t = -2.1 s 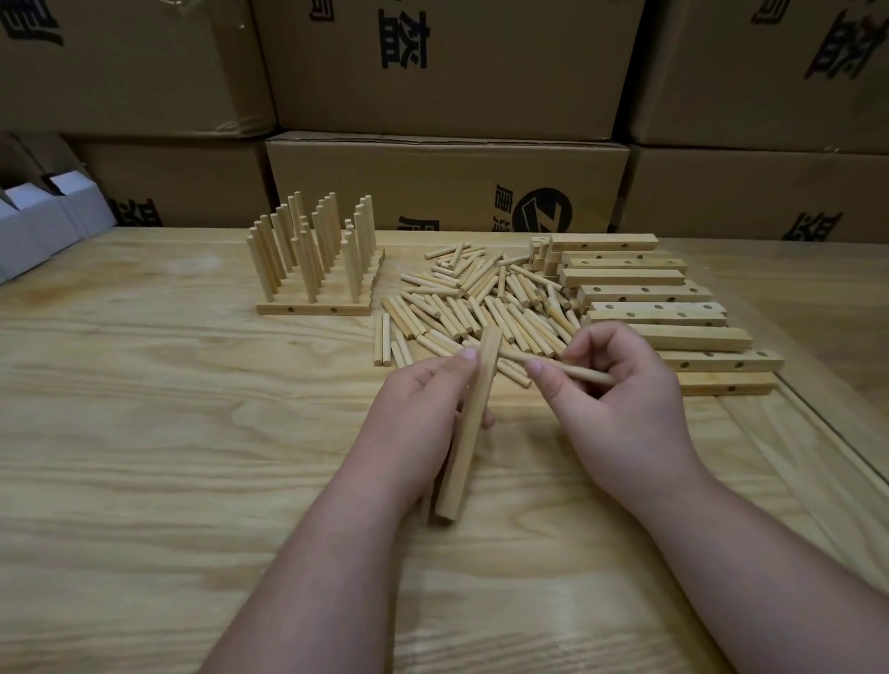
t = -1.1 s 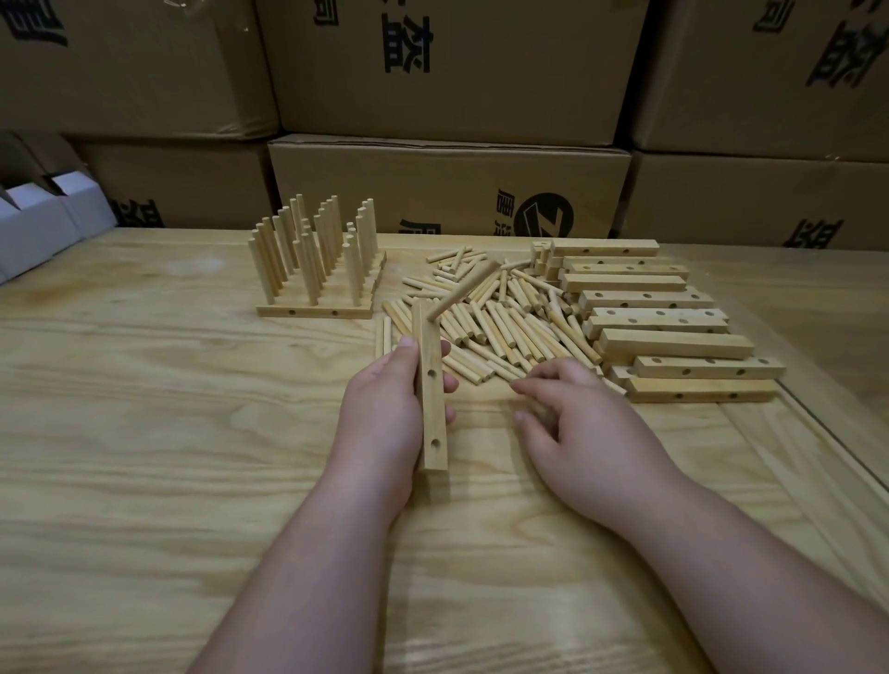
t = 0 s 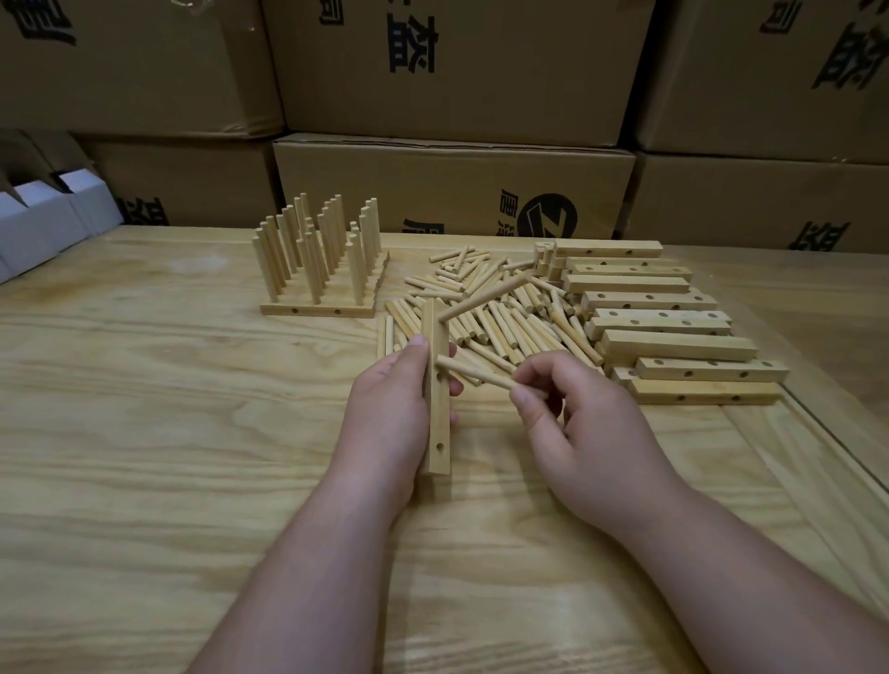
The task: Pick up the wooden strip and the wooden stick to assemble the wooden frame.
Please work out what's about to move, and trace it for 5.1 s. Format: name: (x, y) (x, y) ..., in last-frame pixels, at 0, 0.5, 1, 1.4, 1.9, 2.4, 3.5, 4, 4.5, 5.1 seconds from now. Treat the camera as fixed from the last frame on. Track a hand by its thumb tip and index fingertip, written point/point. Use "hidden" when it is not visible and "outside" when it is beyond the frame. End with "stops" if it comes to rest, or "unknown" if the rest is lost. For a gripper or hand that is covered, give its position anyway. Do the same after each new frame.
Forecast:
wooden strip with holes: (438, 388) (446, 396) (448, 397) (454, 400) (457, 402) (454, 405) (460, 409) (456, 407) (457, 410) (464, 406)
round wooden stick: (485, 296) (520, 328) (522, 331) (522, 325) (525, 335) (526, 338) (535, 350) (530, 344) (518, 328) (538, 348)
round wooden stick: (482, 375) (510, 395) (511, 397) (514, 399) (515, 404) (515, 405) (517, 413) stops
left hand: (412, 329)/(460, 347) (440, 334)/(473, 353) (441, 335)/(474, 356) (441, 340)/(480, 354) (450, 345)/(484, 359) (450, 347)/(484, 363) (460, 348)/(492, 374) (454, 343)/(489, 368) (446, 338)/(495, 376) (466, 351)/(494, 380)
right hand: (515, 394)/(509, 385) (513, 401)/(501, 387) (501, 406)/(495, 389) (504, 405)/(491, 393) (502, 406)/(480, 390) (499, 408)/(483, 402) (492, 411)/(471, 406) (492, 408)/(473, 419) (488, 406)/(472, 419) (491, 400)/(478, 423)

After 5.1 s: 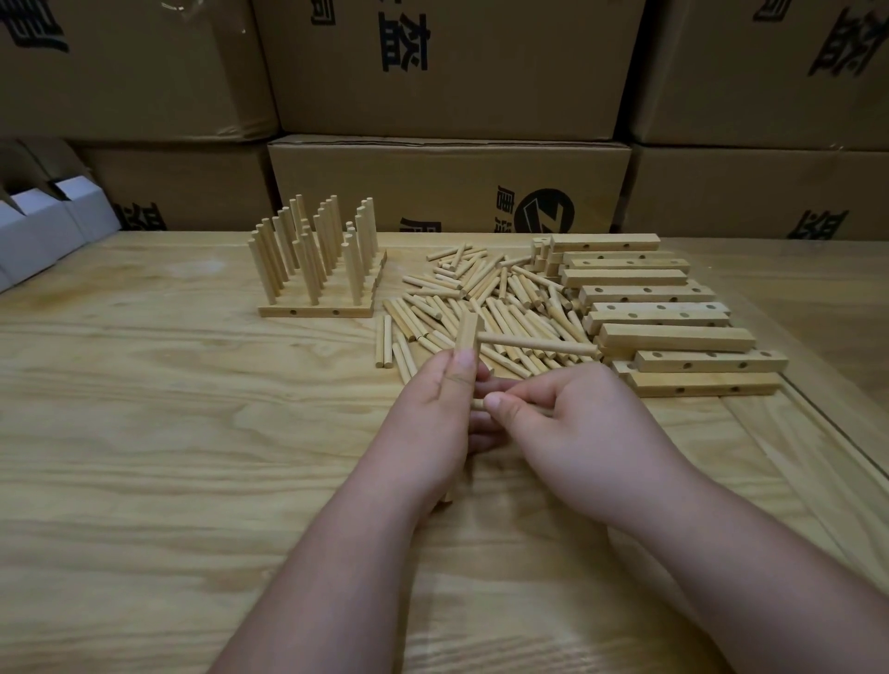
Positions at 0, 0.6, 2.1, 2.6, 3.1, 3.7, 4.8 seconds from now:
wooden strip with holes: (463, 403) (458, 408) (414, 383) (349, 386) (366, 388) (397, 386) (404, 368)
round wooden stick: (535, 343) (534, 346) (416, 282) (286, 296) (323, 288) (381, 287) (444, 282)
round wooden stick: (508, 409) (505, 411) (446, 341) (329, 328) (367, 325) (414, 350) (463, 342)
left hand: (463, 348)/(491, 377) (462, 347)/(488, 380) (375, 331)/(435, 333) (314, 351)/(353, 332) (327, 342)/(367, 331) (377, 344)/(421, 338) (381, 317)/(429, 323)
right hand: (489, 396)/(476, 419) (487, 403)/(466, 420) (538, 360)/(520, 368) (450, 457)/(448, 373) (448, 433)/(461, 369) (501, 403)/(496, 404) (493, 417)/(490, 412)

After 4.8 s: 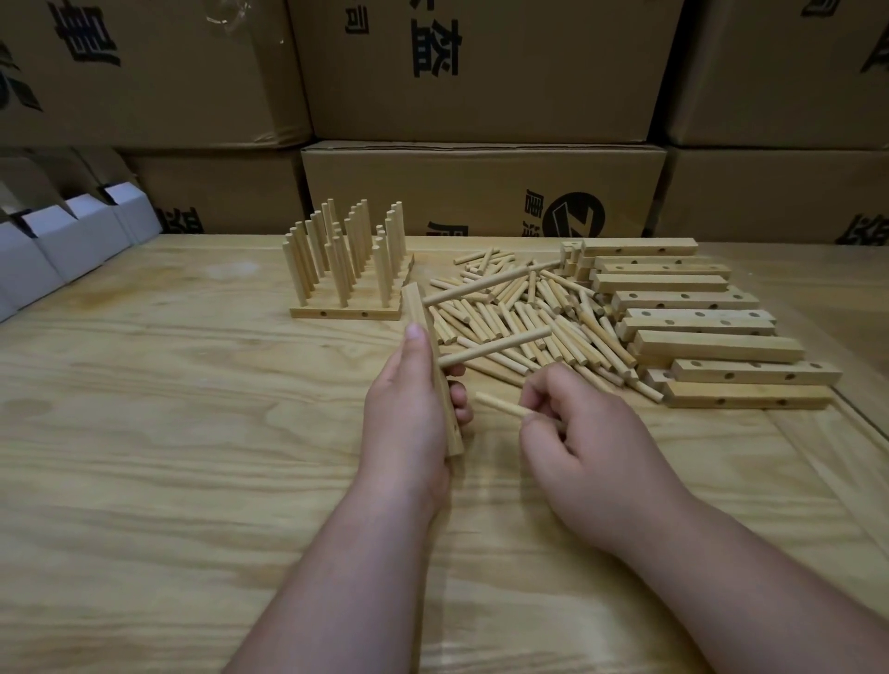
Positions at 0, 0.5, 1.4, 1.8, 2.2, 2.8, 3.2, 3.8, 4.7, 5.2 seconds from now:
wooden strip with holes: (435, 371) (445, 372) (467, 370) (478, 376) (470, 374) (473, 376) (479, 379) (461, 377) (505, 399) (522, 396)
round wooden stick: (476, 285) (497, 294) (534, 313) (557, 319) (545, 304) (550, 309) (557, 314) (515, 300) (525, 287) (583, 308)
round wooden stick: (495, 346) (507, 358) (534, 381) (548, 391) (542, 379) (546, 384) (553, 389) (524, 362) (471, 327) (512, 325)
round wooden stick: (520, 411) (508, 447) (515, 456) (526, 458) (507, 454) (485, 453) (491, 454) (517, 435) (407, 374) (443, 327)
left hand: (412, 319)/(461, 326) (435, 323)/(466, 335) (470, 330)/(482, 326) (476, 333)/(495, 333) (471, 330)/(494, 325) (481, 334)/(502, 331) (484, 335)/(518, 337) (444, 330)/(484, 339) (491, 359)/(568, 393) (462, 329)/(494, 334)
right hand: (525, 423)/(522, 418) (487, 452)/(488, 447) (477, 451)/(474, 462) (487, 456)/(481, 470) (486, 451)/(480, 466) (477, 446)/(485, 481) (486, 450)/(482, 481) (512, 387)/(498, 423) (568, 352)/(540, 358) (595, 358)/(574, 360)

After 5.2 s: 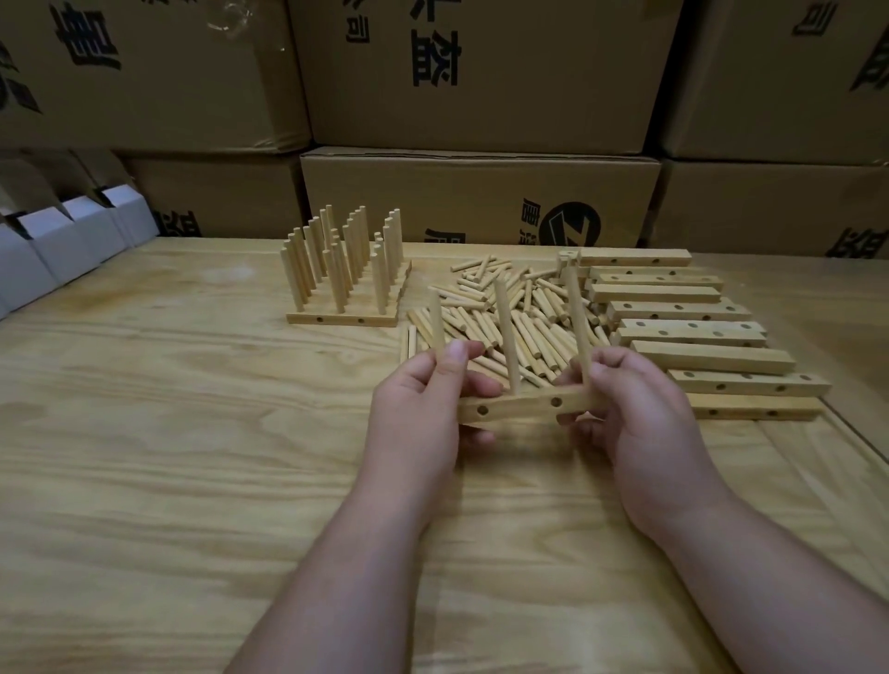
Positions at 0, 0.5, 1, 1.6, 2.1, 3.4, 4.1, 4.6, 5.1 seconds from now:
wooden strip with holes: (517, 406) (529, 429) (530, 429) (517, 432) (510, 439) (544, 397) (542, 399) (504, 373) (447, 281)
round wooden stick: (578, 320) (609, 353) (609, 354) (602, 361) (592, 366) (641, 345) (626, 390) (595, 316) (537, 228)
round wooden stick: (507, 335) (530, 360) (531, 361) (516, 366) (504, 377) (567, 332) (586, 361) (520, 308) (473, 203)
round wooden stick: (439, 336) (462, 346) (459, 346) (440, 368) (431, 376) (496, 310) (529, 338) (452, 289) (404, 187)
left hand: (458, 339)/(489, 344) (466, 342)/(497, 366) (459, 343)/(487, 370) (406, 304)/(451, 400) (421, 322)/(450, 401) (521, 389)/(500, 361) (521, 405)/(513, 364) (471, 357)/(455, 338) (497, 377)/(518, 366)
right hand: (589, 369)/(569, 371) (590, 348)/(556, 395) (587, 352)/(556, 400) (580, 362)/(555, 403) (571, 371)/(549, 408) (624, 337)/(603, 337) (632, 318)/(619, 319) (566, 366)/(561, 357) (508, 301)/(499, 290)

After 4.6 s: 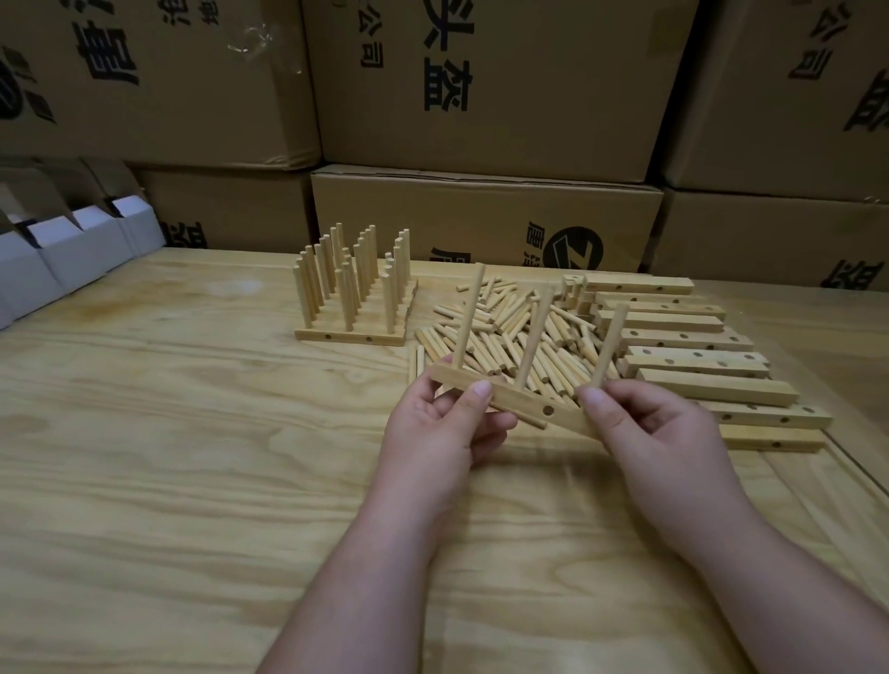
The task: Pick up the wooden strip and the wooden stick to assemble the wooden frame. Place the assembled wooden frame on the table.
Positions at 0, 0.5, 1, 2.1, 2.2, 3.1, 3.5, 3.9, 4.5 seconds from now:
wooden strip with holes: (517, 400) (466, 309) hidden hidden hidden (346, 346) stops
round wooden stick: (608, 347) (558, 263) hidden hidden hidden (389, 309) stops
round wooden stick: (535, 336) (495, 236) hidden hidden hidden (342, 305) stops
round wooden stick: (468, 315) (428, 217) hidden hidden hidden (294, 305) stops
darker wooden strip with holes: (764, 439) (764, 439) (764, 439) (764, 439) (764, 439) (764, 439) (764, 439) (764, 439) (742, 442)
left hand: (485, 383)/(467, 362) (510, 404)/(532, 393) unknown
right hand: (581, 396)/(575, 387) (528, 332)/(518, 320) unknown

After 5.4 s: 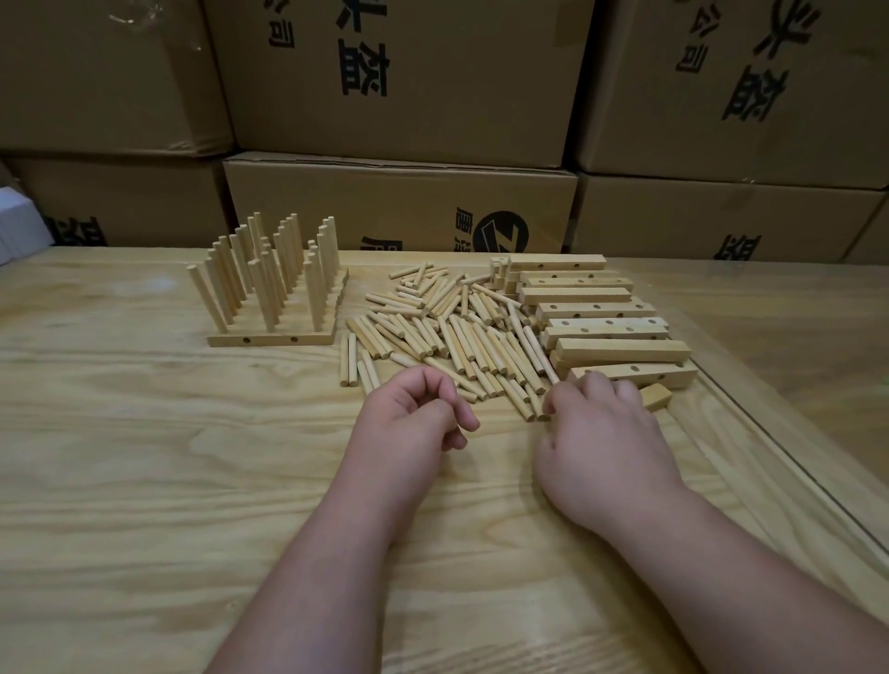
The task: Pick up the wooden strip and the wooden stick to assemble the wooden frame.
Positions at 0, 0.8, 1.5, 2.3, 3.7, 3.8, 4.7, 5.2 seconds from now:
darker wooden strip with holes: (642, 399) (512, 426) (483, 350) (400, 344) (428, 364) (433, 367) (440, 415) (405, 380)
round wooden stick: hidden (425, 406) (449, 414) (476, 422) (498, 357) (499, 358) (508, 357) (366, 290)
left hand: (447, 423)/(466, 408) (357, 374)/(337, 343) (455, 374)/(462, 392) (417, 360)/(390, 354) (430, 359)/(431, 351) (425, 358)/(441, 362) (430, 355)/(456, 395) (362, 346)/(402, 335)
right hand: (548, 425)/(547, 401) (502, 440)/(512, 429) (530, 349)/(510, 359) (488, 423)/(485, 424) (513, 372)/(509, 357) (513, 371)/(509, 356) (528, 356)/(533, 321) (503, 410)/(501, 391)

